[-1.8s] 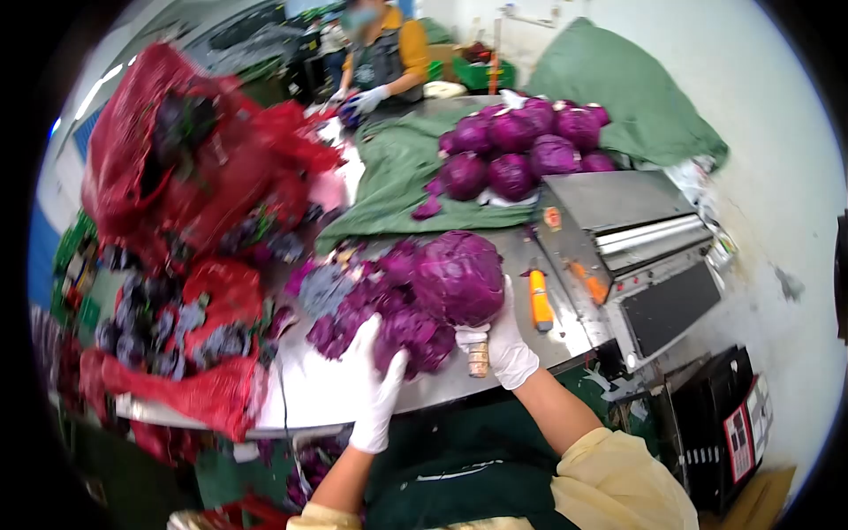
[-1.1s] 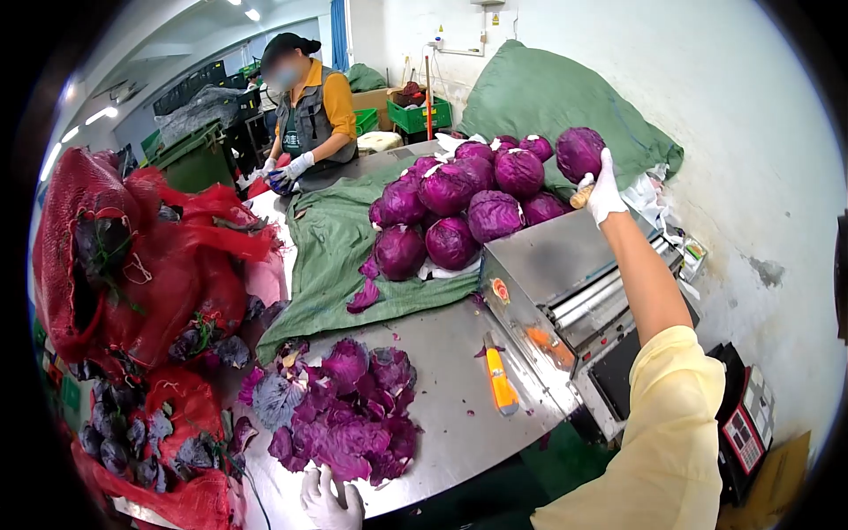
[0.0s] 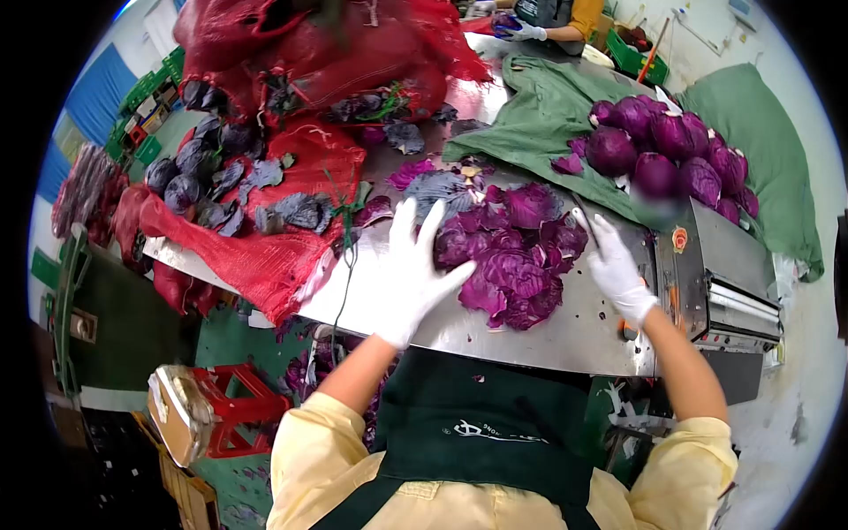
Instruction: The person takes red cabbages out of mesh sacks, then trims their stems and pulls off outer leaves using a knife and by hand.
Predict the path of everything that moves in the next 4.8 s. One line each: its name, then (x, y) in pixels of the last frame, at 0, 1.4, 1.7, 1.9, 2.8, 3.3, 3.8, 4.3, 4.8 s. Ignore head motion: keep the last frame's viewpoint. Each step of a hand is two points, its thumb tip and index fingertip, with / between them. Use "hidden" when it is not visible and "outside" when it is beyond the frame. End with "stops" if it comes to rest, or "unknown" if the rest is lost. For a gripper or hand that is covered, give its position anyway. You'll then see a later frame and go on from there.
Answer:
wooden-handled knife: (590, 231) (454, 287) (500, 288) (496, 290) (527, 215) (442, 3) (375, 2) (360, 14) (476, 41)
pile of cabbage leaves: (504, 252) (360, 365) stops
large red mesh sack of cabbages: (298, 33) (298, 33) outside outside outside outside outside stops
left hand: (474, 257)/(450, 190) (242, 288)/(234, 272) outside outside outside outside (327, 24)/(323, 22) (316, 37)/(322, 25) outside
right hand: (589, 256)/(580, 213) (436, 287)/(422, 264) (483, 282)/(476, 265) (481, 283)/(471, 269) (515, 194)/(498, 194) (452, 10)/(445, 25) (390, 8)/(392, 10) (370, 16)/(376, 18) (452, 21)/(442, 14)

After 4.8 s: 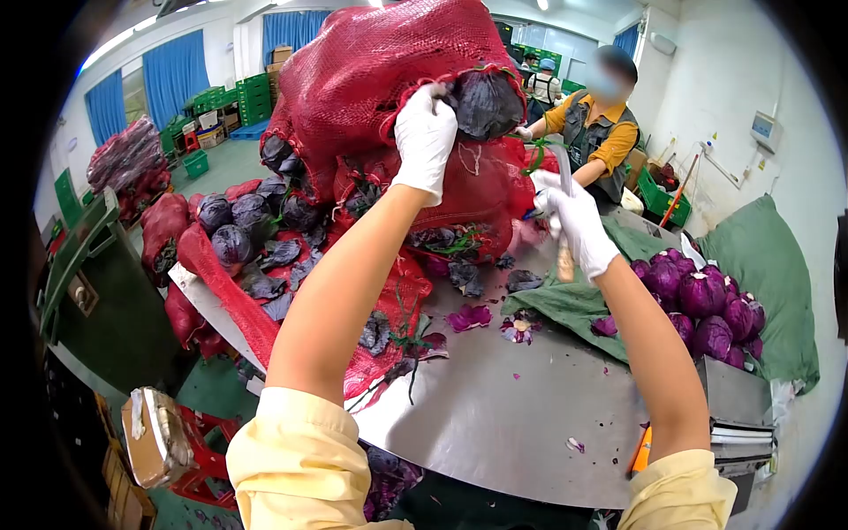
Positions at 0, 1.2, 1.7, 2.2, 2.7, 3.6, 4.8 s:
wooden-handled knife: (564, 216) (547, 205) (555, 332) (575, 326) (573, 167) (547, 127) (542, 144)
large red mesh sack of cabbages: (391, 77) (435, 92) (427, 84) (436, 79) (444, 62) (441, 73) (433, 99)
red cabbage with greenish outer leaves: (485, 103) (541, 137) (519, 297) (519, 310) stops
left hand: (438, 100)/(442, 91) (547, 119)/(515, 110) (511, 291)/(492, 269) (434, 111)/(416, 76) (380, 54)/(384, 59) (359, 82)/(357, 84) (323, 134)/(324, 138)
right hand: (549, 192)/(539, 179) (570, 168)/(561, 175) (560, 302)/(555, 292) (568, 305)/(562, 290) (561, 114)/(591, 97) (560, 73)/(559, 82) (535, 70)/(540, 85)

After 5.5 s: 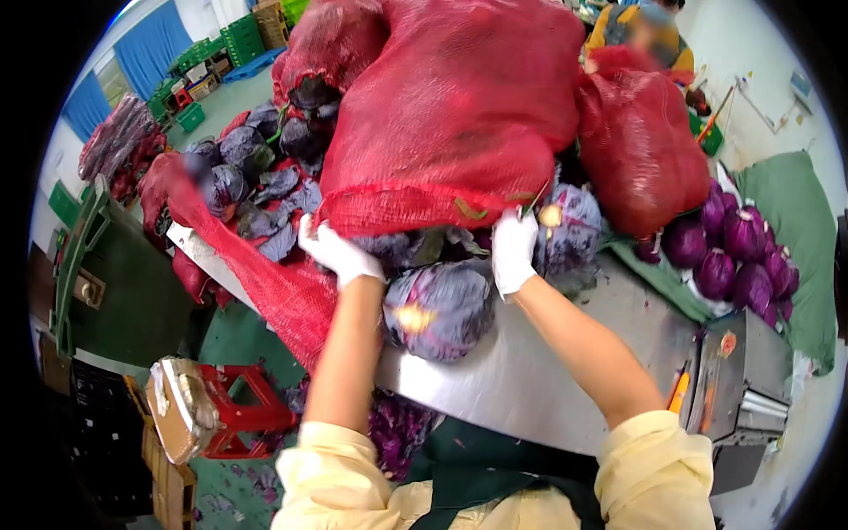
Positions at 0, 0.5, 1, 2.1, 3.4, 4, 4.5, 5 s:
wooden-handled knife: (526, 209) (606, 231) (646, 349) hidden (586, 392) (573, 391) (575, 378) (580, 357)
large red mesh sack of cabbages: (450, 119) (443, 161) (471, 145) stops
red cabbage with bluish outer leaves: (439, 310) (439, 310) (542, 344) (541, 348) (537, 388) (542, 388) (529, 368) (551, 378)
bluish cupped cabbage leaf: hidden hidden hidden (588, 317) (620, 281) stops
left hand: (322, 204)/(322, 190) (353, 242)/(349, 222) (540, 357)/(515, 308) (586, 353)/(567, 301) (577, 423)/(553, 352) (581, 421)/(567, 362) (571, 355)/(543, 313) (578, 379)/(566, 328)
right hand: (508, 189)/(505, 187) (584, 247)/(591, 227) (625, 343)/(623, 324) (610, 327)/(621, 313) (588, 414)/(597, 409) (580, 407)/(589, 402) (576, 379)/(576, 371) (574, 386)/(571, 372)

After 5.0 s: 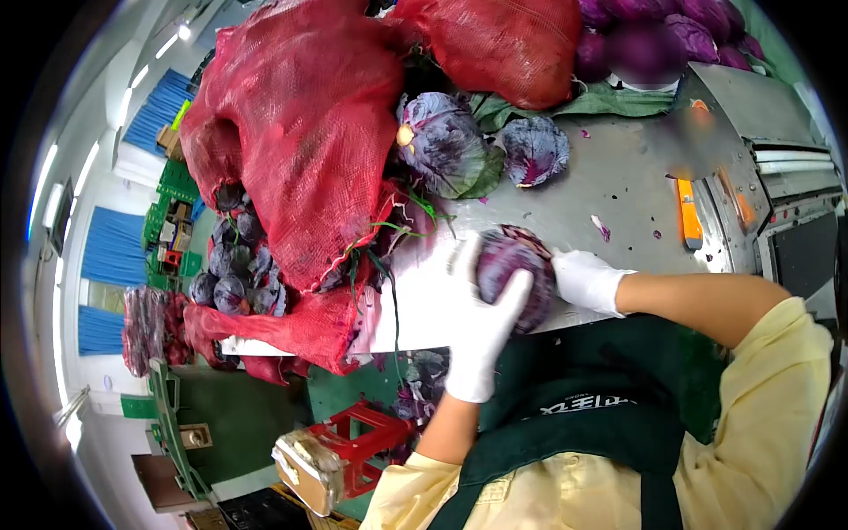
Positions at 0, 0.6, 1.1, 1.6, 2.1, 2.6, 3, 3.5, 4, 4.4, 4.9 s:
wooden-handled knife: (525, 243) (507, 214) (536, 250) (467, 237) (528, 278) (542, 261) (467, 259) (539, 218) (499, 271) (507, 258) (502, 240)
red cabbage with bluish outer leaves: (510, 278) (478, 278) (484, 261) (452, 288) (461, 281) (465, 274) (470, 281) (486, 300) (476, 303) (476, 305) (486, 308)
left hand: (499, 269)/(453, 231) (435, 267)/(404, 250) (410, 253)/(408, 245) (429, 266)/(416, 242) (450, 245)/(440, 232) (439, 246)/(426, 235) (443, 253)/(426, 243) (469, 299)/(434, 270) (475, 306)/(426, 284) (478, 317)/(425, 293) (497, 323)/(440, 294)
right hand: (553, 272)/(547, 261) (512, 230)/(510, 229) (528, 270)/(530, 229) (488, 238)/(472, 222) (545, 295)/(558, 298) (555, 274)/(536, 256) (499, 267)/(486, 235) (549, 224)/(546, 220) (523, 285)/(507, 260) (533, 254)/(519, 246) (527, 254)/(535, 246)

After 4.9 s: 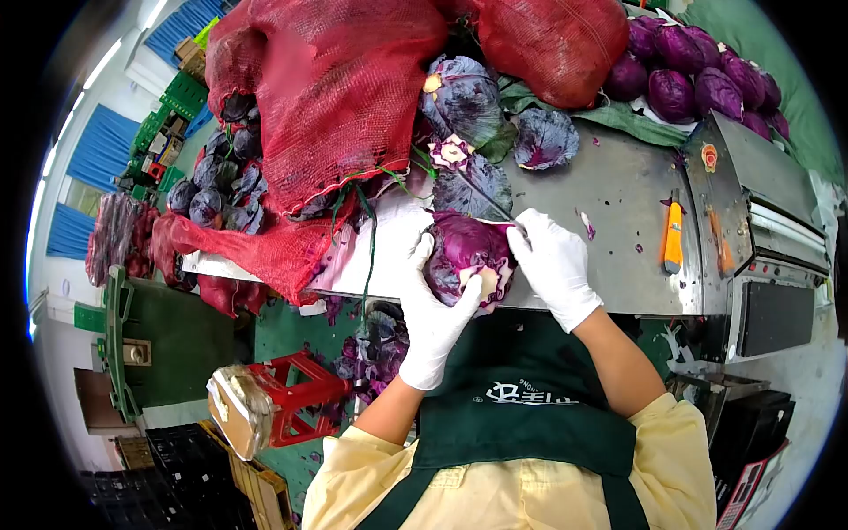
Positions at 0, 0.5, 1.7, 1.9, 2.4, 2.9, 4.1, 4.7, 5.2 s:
wooden-handled knife: (496, 205) (519, 173) (470, 212) (459, 221) (463, 231) (467, 243) (497, 247) (547, 258) (453, 210)
red cabbage with bluish outer leaves: (466, 264) (461, 276) (440, 246) (441, 255) (418, 271) (436, 263) (428, 236) stops
purple cabbage leaf: (488, 236) (506, 223) (400, 200) (400, 200) (400, 200) hidden hidden hidden hidden
left hand: (473, 282)/(425, 239) (457, 277)/(435, 249) (430, 228)/(399, 210) (432, 235)/(402, 210) (395, 280)/(371, 250) (460, 283)/(389, 259) (414, 208)/(409, 185) (402, 205)/(403, 185) (414, 215)/(400, 193)
right hand: (516, 225)/(525, 220) (526, 193)/(535, 193) (485, 210)/(474, 198) (478, 231)/(472, 202) (527, 195)/(530, 188) (481, 256)/(477, 223) (513, 272)/(528, 278) (542, 263)/(556, 265) (471, 227)/(468, 196)

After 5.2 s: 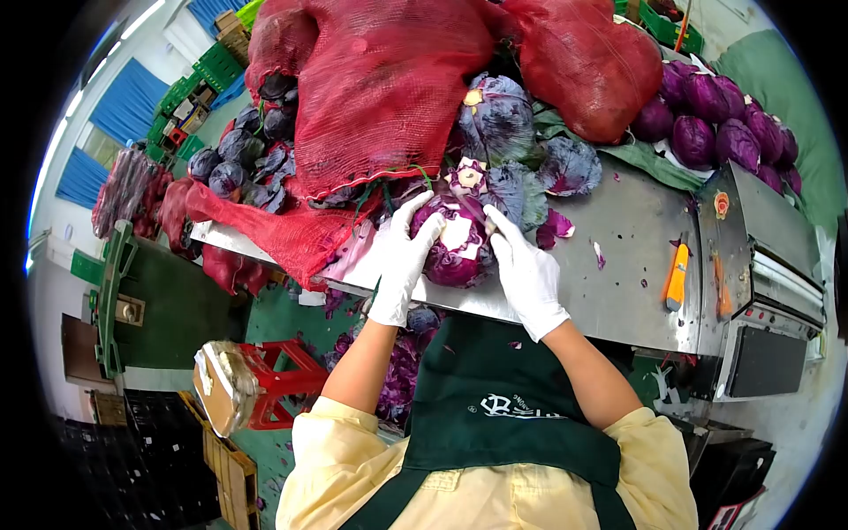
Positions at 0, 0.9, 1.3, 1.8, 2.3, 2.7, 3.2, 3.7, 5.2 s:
wooden-handled knife: (480, 220) (499, 236) (517, 238) (576, 211) (538, 267) (540, 272) (510, 241) (513, 194) (509, 238)
red cabbage with bluish outer leaves: (452, 241) (464, 265) (461, 265) (475, 258) (475, 243) (475, 239) (481, 252) (483, 252) (484, 261)
purple cabbage leaf: hidden hidden (501, 269) (545, 243) (552, 248) stops
left hand: (440, 219)/(429, 196) (458, 270)/(416, 243) (454, 269)/(421, 234) (446, 234)/(443, 203) (463, 203)/(469, 194) (460, 206)/(468, 196) (464, 220)/(460, 203) (458, 228)/(449, 210) (513, 272)/(469, 217)
right hand: (495, 238)/(496, 209) (515, 265)/(513, 240) (499, 248)/(511, 242) (577, 224)/(582, 228) (543, 286)/(549, 296) (555, 303)/(563, 309) (521, 253)/(521, 212) (538, 206)/(535, 205) (526, 262)/(531, 224)

